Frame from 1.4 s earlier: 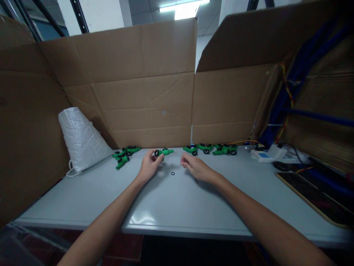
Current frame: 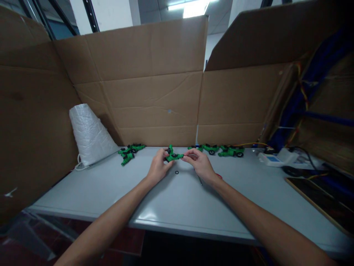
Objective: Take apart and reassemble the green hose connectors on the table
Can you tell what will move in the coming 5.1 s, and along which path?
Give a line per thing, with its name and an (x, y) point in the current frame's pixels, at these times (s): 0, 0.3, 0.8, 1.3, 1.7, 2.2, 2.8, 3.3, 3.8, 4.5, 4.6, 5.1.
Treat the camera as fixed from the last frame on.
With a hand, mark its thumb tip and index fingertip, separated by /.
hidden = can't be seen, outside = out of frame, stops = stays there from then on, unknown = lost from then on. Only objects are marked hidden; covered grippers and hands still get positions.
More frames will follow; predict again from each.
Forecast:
green hose connector: (173, 156) (173, 155) (172, 158) (171, 158) (170, 158) (170, 157) (168, 157) (172, 160) (169, 157) (165, 160) (165, 160) (173, 168)
small black O-ring: (177, 172) (177, 172) (177, 172) (177, 172) (177, 172) (177, 172) (177, 172) (177, 172) (177, 172) (179, 165) (180, 164) (181, 158)
small black O-ring: (184, 156) (183, 156) (180, 160) (179, 160) (179, 160) (179, 158) (177, 159) hidden hidden hidden hidden hidden
left hand: (174, 162)/(169, 157) (176, 163)/(170, 156) (178, 161)/(173, 153) (177, 161)/(175, 155) (177, 160)/(175, 157) (176, 157)/(172, 157) (176, 158)/(171, 157) (173, 155)/(174, 153) (169, 152)/(165, 148) (170, 156)/(161, 149) (170, 156)/(162, 150) (179, 163)/(177, 159)
right hand: (182, 158)/(186, 157) (183, 158)/(186, 157) (180, 162)/(184, 160) (179, 162)/(181, 161) (180, 161)/(184, 163) (180, 162)/(178, 159) (180, 163)/(178, 160) (179, 164)/(180, 164) (181, 166)/(179, 169) (179, 174)/(180, 175) (180, 171)/(180, 173) (181, 158)/(183, 160)

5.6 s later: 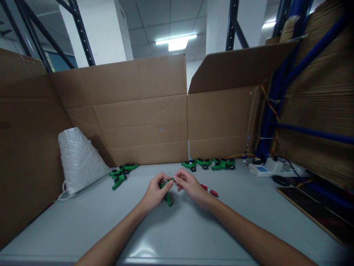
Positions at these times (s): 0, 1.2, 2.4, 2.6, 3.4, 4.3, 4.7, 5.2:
green hose connector: (166, 191) (164, 194) (163, 196) (164, 195) (163, 195) (167, 182) stops
left hand: (174, 182)/(172, 183) (174, 180)/(170, 186) (171, 180)/(167, 185) (171, 179)/(167, 185) (171, 182)/(168, 187) (168, 176)/(169, 180) (171, 177)/(173, 181) (170, 178)/(169, 184)
right hand: (174, 177)/(176, 180) (173, 178)/(175, 181) (174, 185)/(172, 184) (174, 184)/(174, 186) (173, 186)/(170, 184) (177, 177)/(179, 180) (175, 181)/(179, 186) (174, 185)/(178, 188)

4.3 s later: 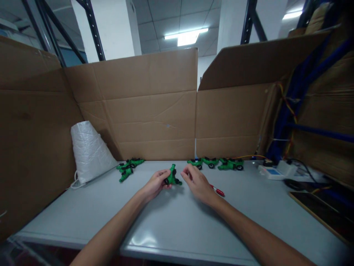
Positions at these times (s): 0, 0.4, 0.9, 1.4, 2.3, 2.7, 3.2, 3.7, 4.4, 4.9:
green hose connector: (172, 177) (176, 179) (173, 180) (173, 180) (176, 182) (175, 175) (175, 176) (174, 177) (173, 180) (175, 186)
left hand: (173, 172)/(174, 176) (176, 173)/(177, 177) (175, 174)/(174, 179) (175, 173)/(174, 180) (178, 175)/(177, 178) (174, 171)/(176, 171) (177, 175)/(177, 171) (177, 175)/(177, 172) (175, 171)/(177, 177) (176, 174)/(180, 183)
right hand: (182, 174)/(184, 176) (180, 177)/(184, 182) (179, 181)/(182, 184) (178, 183)/(182, 185) (181, 177)/(184, 183) (179, 178)/(181, 176) (178, 174)/(183, 181) (178, 177)/(183, 182) (178, 181)/(178, 176) (178, 182)/(182, 183)

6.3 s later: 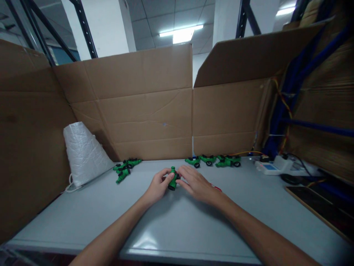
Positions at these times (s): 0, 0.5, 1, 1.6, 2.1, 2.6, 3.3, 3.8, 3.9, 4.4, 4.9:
left hand: (176, 175)/(177, 176) (172, 171)/(172, 171) (172, 170)/(174, 170) (170, 168)/(173, 174) (170, 169)/(175, 173) (169, 168)/(173, 173) (169, 168)/(174, 173) (169, 169)/(170, 173) (170, 170)/(170, 173) (170, 170)/(173, 172) (170, 168)/(174, 172)
right hand: (178, 181)/(179, 180) (180, 175)/(183, 178) (179, 173)/(186, 179) (179, 182)/(182, 184) (177, 185)/(179, 184) (175, 185)/(175, 179) (175, 180)/(179, 181) (177, 177)/(181, 179) stops

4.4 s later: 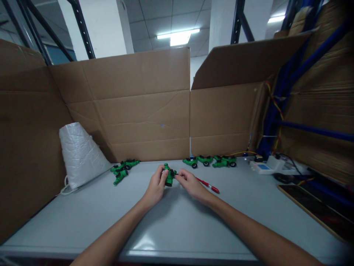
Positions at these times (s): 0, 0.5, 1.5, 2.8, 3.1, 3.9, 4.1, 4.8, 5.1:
green hose connector: (169, 175) (169, 176) (166, 177) (169, 176) (169, 176) (170, 181) (171, 182) (171, 179) (171, 178)
left hand: (169, 171)/(171, 173) (169, 169)/(172, 173) (164, 168)/(169, 173) (167, 169)/(172, 171) (167, 169)/(171, 171) (173, 178)/(169, 177) (173, 180)/(168, 173) (167, 180)/(166, 177) (165, 178)/(165, 173)
right hand: (175, 175)/(181, 180) (176, 178)/(182, 180) (174, 185)/(171, 179) (173, 182)/(175, 182) (174, 181)/(177, 182) (178, 181)/(180, 180) (179, 181)/(181, 180) (174, 190)/(174, 189) (176, 190)/(174, 187)

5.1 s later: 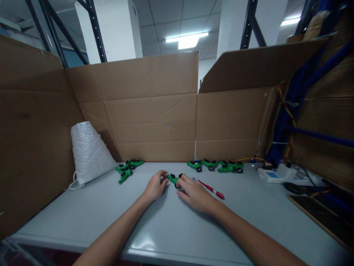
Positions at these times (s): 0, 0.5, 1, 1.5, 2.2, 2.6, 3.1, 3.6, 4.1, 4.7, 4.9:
green hose connector: (175, 180) (175, 172) (176, 168) stops
green hose connector: (125, 176) (125, 176) (125, 176) (125, 176) (125, 176) (125, 176) (125, 177) (141, 178) (159, 182) (175, 188) (179, 190)
left hand: (168, 180)/(168, 174) (172, 181)/(174, 178) (174, 181)/(178, 173) (170, 176)/(171, 171) (168, 175)/(169, 173) (151, 172)/(149, 167) (148, 173)/(144, 172) (164, 176)/(162, 177) (180, 182)/(182, 181) (183, 193)/(179, 179) (186, 202)/(182, 179)
right hand: (180, 192)/(178, 189) (181, 192)/(176, 181) (181, 189)/(178, 176) (179, 187)/(176, 175) (179, 183)/(177, 171) (181, 183)/(181, 173) (182, 186)/(180, 177) (180, 188)/(177, 183) (185, 181)/(182, 181) (194, 179)/(185, 171) (193, 178)/(186, 170)

